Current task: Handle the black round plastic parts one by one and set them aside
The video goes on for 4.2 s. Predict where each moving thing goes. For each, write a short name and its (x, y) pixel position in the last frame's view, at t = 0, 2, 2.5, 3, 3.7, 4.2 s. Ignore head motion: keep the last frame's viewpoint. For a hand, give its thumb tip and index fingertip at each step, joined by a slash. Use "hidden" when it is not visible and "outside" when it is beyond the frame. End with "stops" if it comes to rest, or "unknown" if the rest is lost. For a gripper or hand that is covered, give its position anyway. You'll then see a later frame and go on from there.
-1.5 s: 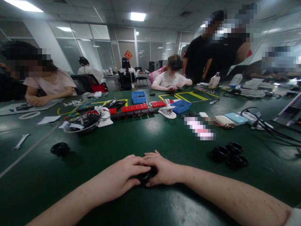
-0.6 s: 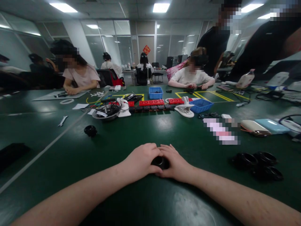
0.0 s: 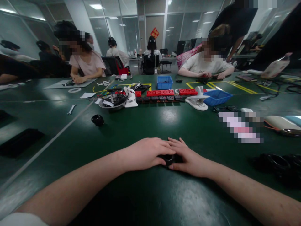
black round plastic part: (166, 159) (167, 159) (166, 158) (167, 157) (171, 153) (172, 156)
left hand: (166, 164)/(179, 156) (172, 168)/(171, 151) (172, 168)/(171, 151) (171, 168)/(175, 152) (180, 163)/(171, 147) (174, 163)/(174, 154)

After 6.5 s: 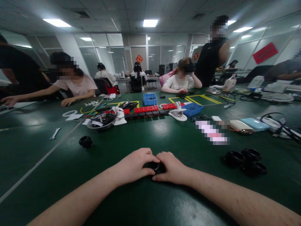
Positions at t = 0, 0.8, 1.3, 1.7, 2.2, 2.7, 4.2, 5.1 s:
left hand: (153, 172)/(161, 165) (152, 176)/(166, 166) (162, 179)/(158, 162) (151, 172)/(166, 169) (160, 170)/(158, 160) (158, 176)/(166, 169) (158, 177)/(160, 163) (160, 170)/(156, 163)
right hand: (154, 181)/(155, 166) (161, 183)/(151, 166) (154, 181)/(154, 163) (157, 179)/(156, 166) (154, 176)/(157, 163) (160, 184)/(157, 169) (157, 183)/(157, 165) (154, 177)/(159, 167)

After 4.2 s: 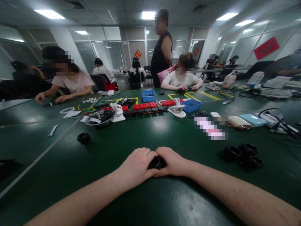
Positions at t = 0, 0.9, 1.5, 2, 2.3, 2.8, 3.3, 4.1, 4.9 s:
left hand: (156, 172)/(158, 158) (158, 165)/(154, 159) (151, 169)/(162, 161) (160, 172)/(151, 161) (152, 173)/(164, 159) (158, 169)/(153, 160) (155, 171)/(163, 159) (159, 166)/(156, 156) (157, 170)/(156, 159)
right hand: (155, 178)/(155, 161) (153, 172)/(157, 162) (160, 173)/(152, 163) (152, 182)/(155, 161) (160, 177)/(150, 161) (154, 176)/(157, 162) (158, 179)/(149, 158) (155, 172)/(155, 160) (154, 175)/(157, 162)

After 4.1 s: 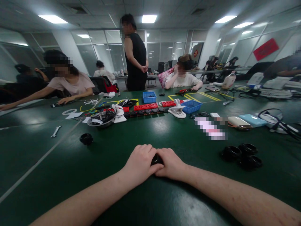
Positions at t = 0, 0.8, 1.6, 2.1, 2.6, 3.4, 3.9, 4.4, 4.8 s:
left hand: (160, 165)/(157, 155) (158, 169)/(157, 158) (152, 166)/(164, 160) (157, 169)/(159, 154) (152, 165)/(163, 162) (149, 164)/(163, 159) (160, 165)/(157, 155) (153, 167)/(163, 160) (161, 165)/(152, 156)

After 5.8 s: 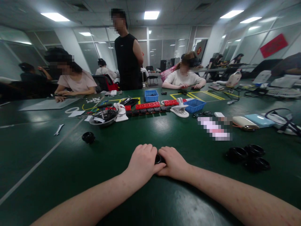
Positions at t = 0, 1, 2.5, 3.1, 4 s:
left hand: (165, 164)/(155, 158) (160, 165)/(156, 156) (153, 166)/(166, 154) (164, 166)/(155, 155) (161, 161)/(158, 154)
right hand: (157, 172)/(160, 161) (155, 170)/(159, 159) (161, 170)/(154, 158) (157, 170)/(159, 158) (156, 169)/(161, 160)

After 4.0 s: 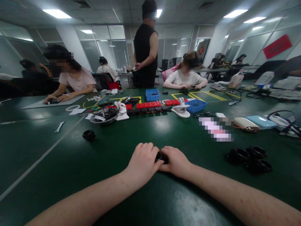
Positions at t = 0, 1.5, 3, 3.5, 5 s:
black round plastic part: (160, 158) (163, 163) (160, 159) (161, 160) (162, 162)
left hand: (162, 161)/(159, 153) (158, 168)/(168, 160) (160, 165)/(162, 155) (157, 165)/(166, 156) (158, 166)/(167, 156)
right hand: (156, 169)/(162, 160) (163, 175)/(158, 162) (156, 173)/(160, 158) (160, 169)/(159, 158) (158, 175)/(156, 157)

